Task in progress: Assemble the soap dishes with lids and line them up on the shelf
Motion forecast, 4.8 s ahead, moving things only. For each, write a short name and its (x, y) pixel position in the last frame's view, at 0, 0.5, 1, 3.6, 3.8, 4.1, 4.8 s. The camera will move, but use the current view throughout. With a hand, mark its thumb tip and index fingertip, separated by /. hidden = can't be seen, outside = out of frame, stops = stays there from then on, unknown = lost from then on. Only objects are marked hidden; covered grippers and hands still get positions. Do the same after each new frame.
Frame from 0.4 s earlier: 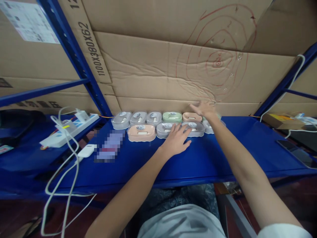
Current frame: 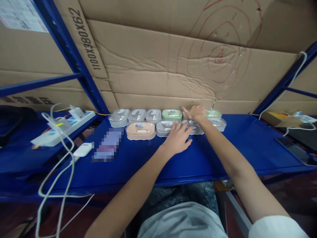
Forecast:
right hand: (182, 108)/(196, 109) (185, 113)/(194, 112) (186, 112)/(193, 112) (184, 115)/(193, 113) (185, 115)/(195, 112) (190, 111)/(194, 110) (204, 109)/(201, 109)

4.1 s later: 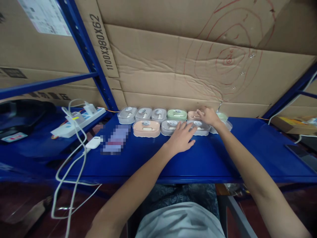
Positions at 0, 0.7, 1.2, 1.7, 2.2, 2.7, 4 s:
left hand: (194, 140)/(197, 129) (195, 139)/(196, 125) (186, 128)/(179, 118) (175, 120)/(167, 115) (177, 121)/(172, 117) (166, 118)/(158, 114) (166, 116)/(160, 115)
right hand: (195, 112)/(198, 112) (209, 111)/(206, 111) (215, 119)/(220, 116) (219, 118)/(221, 117) (219, 118)/(221, 117) (219, 118)/(222, 117) (227, 118)/(224, 121)

